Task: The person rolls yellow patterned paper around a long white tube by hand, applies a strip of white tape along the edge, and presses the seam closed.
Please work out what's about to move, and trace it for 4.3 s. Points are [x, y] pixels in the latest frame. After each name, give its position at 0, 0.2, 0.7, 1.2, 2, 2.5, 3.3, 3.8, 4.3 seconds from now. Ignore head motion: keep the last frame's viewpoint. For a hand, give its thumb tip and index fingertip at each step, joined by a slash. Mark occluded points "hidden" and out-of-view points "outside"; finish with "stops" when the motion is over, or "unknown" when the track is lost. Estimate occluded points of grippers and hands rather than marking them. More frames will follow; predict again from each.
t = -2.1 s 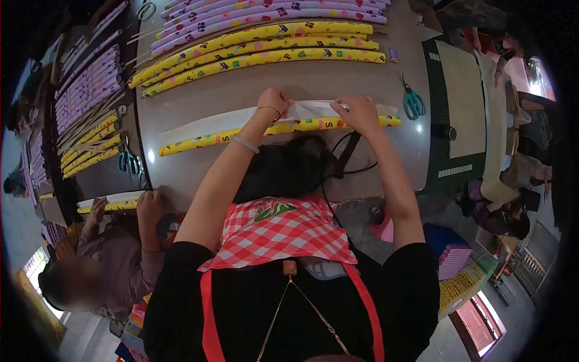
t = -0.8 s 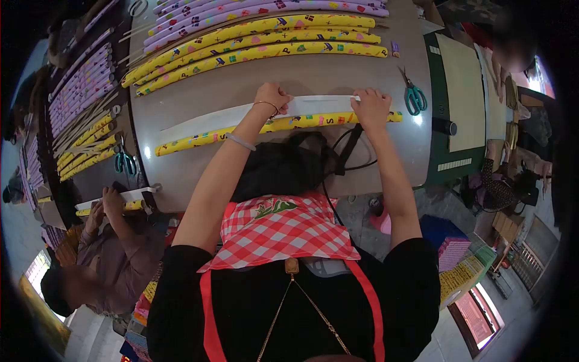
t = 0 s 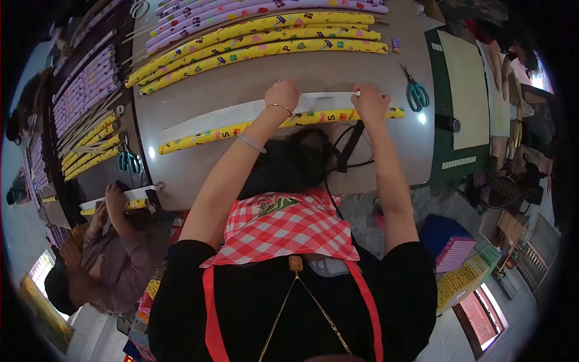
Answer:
yellow patterned paper tube with white flap: [280, 121] [281, 121] [281, 121] [280, 121] [290, 120] [290, 120] [301, 119] stops
white tape roll: [357, 93] [358, 93] [358, 93] [356, 92] [368, 94] [376, 96] [403, 99] [406, 98] [407, 102]
left hand: [298, 94]/[291, 92] [312, 91]/[304, 88] [311, 97]/[299, 90] [296, 99]/[284, 96] [345, 89]/[336, 88] [346, 93]/[339, 94] [348, 95]/[339, 95] [353, 98]/[340, 94] [352, 98]/[339, 95]
right hand: [356, 97]/[358, 92] [356, 98]/[358, 93] [356, 98]/[358, 92] [354, 97]/[354, 92] [352, 92]/[354, 86] [371, 101]/[373, 92] [400, 98]/[402, 94] [401, 96]/[403, 93] [402, 99]/[405, 97]

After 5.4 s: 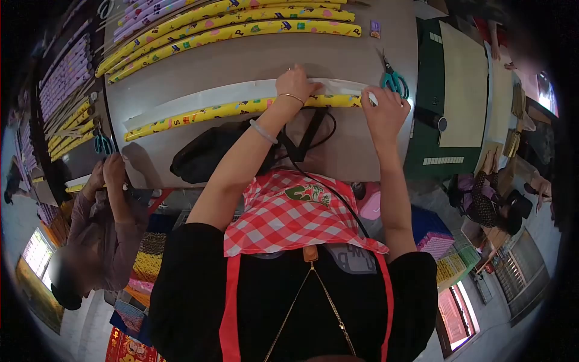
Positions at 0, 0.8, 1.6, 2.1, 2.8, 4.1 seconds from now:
white tape roll: [373, 98] [372, 89] [370, 88] stops
left hand: [321, 87]/[300, 75] [321, 87]/[298, 75] [321, 87]/[299, 76] [320, 87]/[300, 77] [315, 85]/[300, 77] [356, 79]/[351, 75]

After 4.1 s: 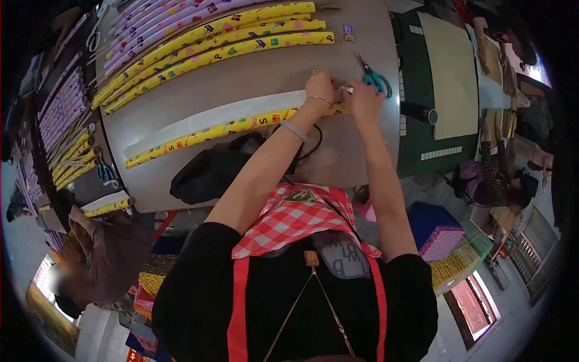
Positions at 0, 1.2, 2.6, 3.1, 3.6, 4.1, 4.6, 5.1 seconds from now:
white tape roll: [349, 90] [356, 90] [349, 92] [336, 91] [330, 87] stops
teal-handled scissors: [373, 77] [373, 77] [373, 77] [371, 79] [384, 117] [380, 114] stops
left hand: [336, 85]/[330, 82] [336, 85]/[328, 81] [344, 96]/[339, 90] [342, 99]/[334, 92] [337, 94]/[326, 89] stops
right hand: [346, 91]/[350, 89] [353, 90]/[358, 85] [359, 97]/[362, 79] [374, 94]/[385, 82] [380, 128]/[390, 110] [373, 122]/[378, 105] [369, 120]/[373, 103] [365, 123]/[370, 105]

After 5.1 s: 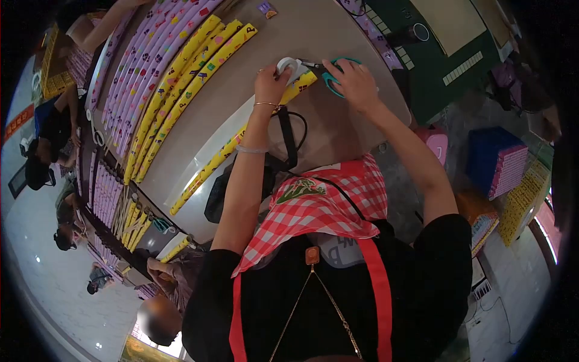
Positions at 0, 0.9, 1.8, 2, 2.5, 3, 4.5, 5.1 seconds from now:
yellow patterned paper tube with white flap: [233, 144] [228, 143] [228, 143] [228, 143] [228, 143] [230, 134] [240, 133] [244, 133]
white tape roll: [287, 67] [284, 66] [226, 90] stops
teal-handled scissors: [328, 70] [330, 60] hidden hidden [109, 150] stops
left hand: [291, 71]/[279, 76] [285, 69]/[275, 74] [193, 231]/[189, 229] [210, 241]/[208, 239] [199, 227]/[196, 225] [169, 200]/[166, 199] [177, 199]/[178, 195] [177, 197]/[179, 195]
right hand: [337, 82]/[328, 63] [338, 71]/[336, 48] [192, 6]/outside [185, 5]/[201, 6] outside [189, 163]/[197, 161] [178, 204]/[176, 200] [174, 199]/[173, 197]

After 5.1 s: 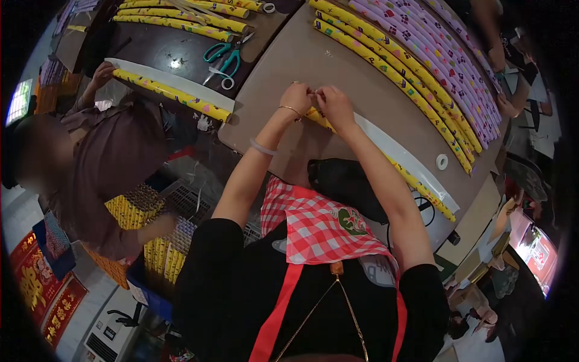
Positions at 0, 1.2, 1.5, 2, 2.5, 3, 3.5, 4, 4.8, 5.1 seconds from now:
left hand: [311, 94]/[308, 94] [312, 94]/[311, 92] [312, 95]/[310, 92] [311, 94]/[311, 93] [312, 94]/[309, 90] [313, 95]/[309, 93] [315, 95]/[309, 94] [314, 98]/[308, 94] [277, 100]/[275, 98] [299, 93]/[297, 91]
right hand: [319, 95]/[321, 92] [318, 94]/[322, 92] [322, 96]/[327, 94] [369, 124]/[371, 125] [344, 83]/[343, 81] [316, 88]/[320, 87] [320, 89]/[322, 86] [319, 88]/[322, 87] [373, 18]/[374, 16] [367, 22]/[370, 19]

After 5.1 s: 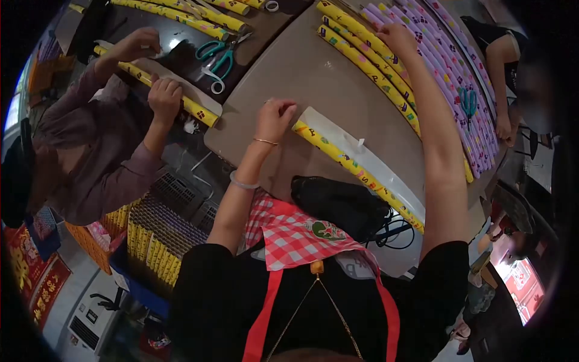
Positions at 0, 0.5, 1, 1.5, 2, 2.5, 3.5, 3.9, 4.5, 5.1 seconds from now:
long brown paper strip: hidden hidden hidden [446, 229] [385, 318] [343, 298] [318, 172] [323, 120] stops
left hand: [291, 106]/[290, 103] [307, 107]/[304, 106] [296, 102]/[295, 95] [383, 220]/[404, 181] [404, 279]/[409, 268] [290, 228]/[297, 229] [296, 166]/[300, 159] [304, 111]/[300, 99] [305, 108]/[295, 97] [306, 108]/[296, 95]
right hand: [378, 34]/[382, 31] [381, 34]/[382, 34] [406, 24]/[409, 24] [452, 260]/[450, 250] [417, 297]/[403, 296] [378, 338]/[371, 339] [329, 186]/[329, 179] [333, 138]/[334, 133] [334, 131]/[334, 129] [333, 130]/[335, 126]

